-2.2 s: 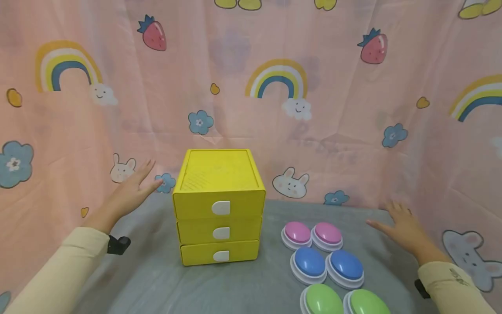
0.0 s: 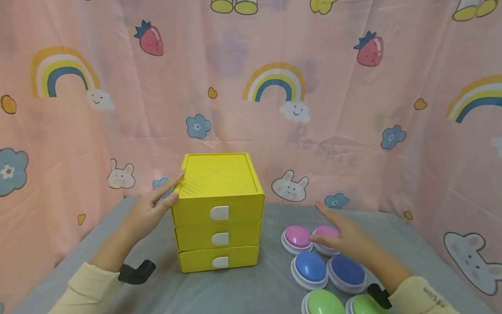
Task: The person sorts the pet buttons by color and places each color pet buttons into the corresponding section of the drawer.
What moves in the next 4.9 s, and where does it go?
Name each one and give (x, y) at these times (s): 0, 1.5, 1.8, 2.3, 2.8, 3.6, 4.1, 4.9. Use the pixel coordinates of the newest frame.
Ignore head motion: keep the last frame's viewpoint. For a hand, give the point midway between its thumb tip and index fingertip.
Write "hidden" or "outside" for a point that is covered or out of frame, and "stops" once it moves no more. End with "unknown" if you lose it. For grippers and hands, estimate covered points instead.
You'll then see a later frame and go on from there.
right hand: (318, 217) (284, 233) (280, 229) (262, 225) (244, 224) (232, 213) (228, 210) (228, 210)

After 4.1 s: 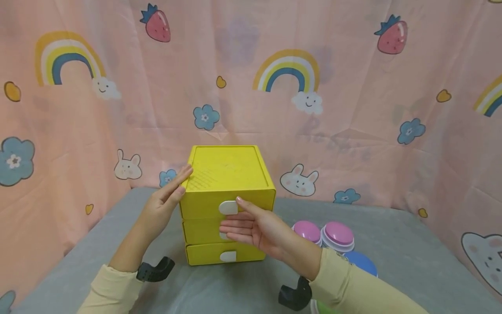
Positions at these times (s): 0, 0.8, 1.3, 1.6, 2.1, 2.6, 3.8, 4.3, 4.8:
yellow drawer with white handle: (227, 205) (227, 206) (228, 211) (228, 216) (228, 225) (228, 231) (229, 237) stops
right hand: (238, 206) (238, 206) (239, 213) (238, 221) (240, 234) (242, 249) (255, 259) (314, 194) (312, 193)

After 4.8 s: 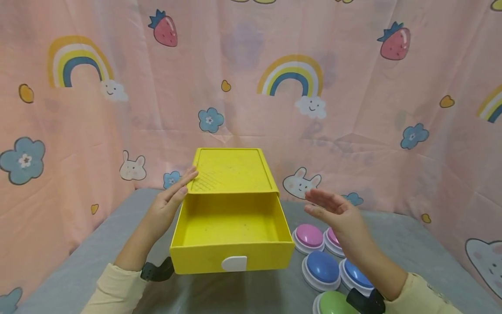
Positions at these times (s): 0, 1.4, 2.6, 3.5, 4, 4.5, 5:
pink pet button: (309, 238) (308, 237) (304, 215) (306, 197) (299, 191) (275, 197) (248, 206)
right hand: (315, 196) (311, 225) (306, 209) (310, 190) (304, 184) (279, 188) (252, 197)

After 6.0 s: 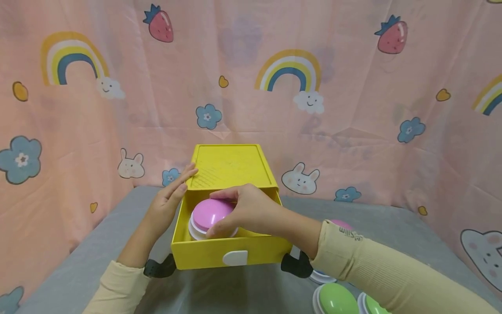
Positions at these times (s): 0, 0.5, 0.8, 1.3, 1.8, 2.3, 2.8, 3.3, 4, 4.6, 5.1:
pink pet button: (213, 219) (210, 224) stops
right hand: (215, 213) (214, 219) (216, 221) (215, 221) (246, 205) (300, 193) (324, 198) (344, 205) (343, 217) (346, 221) (345, 224)

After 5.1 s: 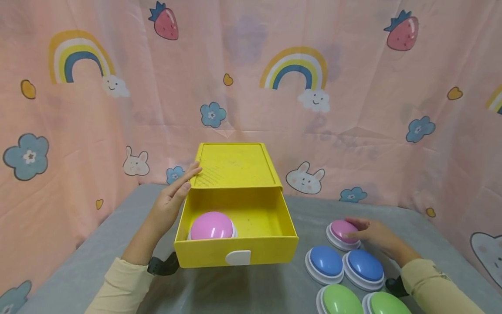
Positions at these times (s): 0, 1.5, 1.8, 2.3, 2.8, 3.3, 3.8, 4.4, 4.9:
pink pet button: (344, 234) (352, 218) (350, 213) (336, 206) (326, 202) (320, 201) (310, 200) (293, 202) (274, 210)
right hand: (350, 224) (359, 211) (359, 206) (343, 198) (334, 195) (329, 192) (320, 189) (302, 192) (283, 197)

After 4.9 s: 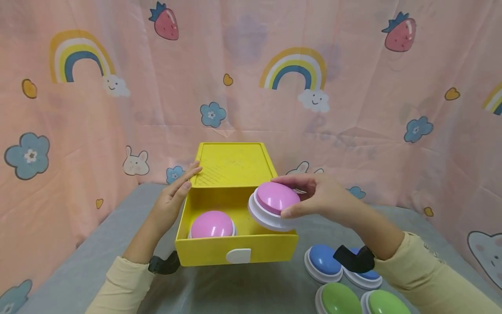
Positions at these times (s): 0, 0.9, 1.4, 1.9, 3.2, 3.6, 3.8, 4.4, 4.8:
pink pet button: (275, 206) (258, 207) (257, 213) (258, 215) stops
right hand: (283, 196) (265, 200) (260, 211) (261, 214) (262, 219) (260, 219) (259, 218) (265, 235) (260, 275)

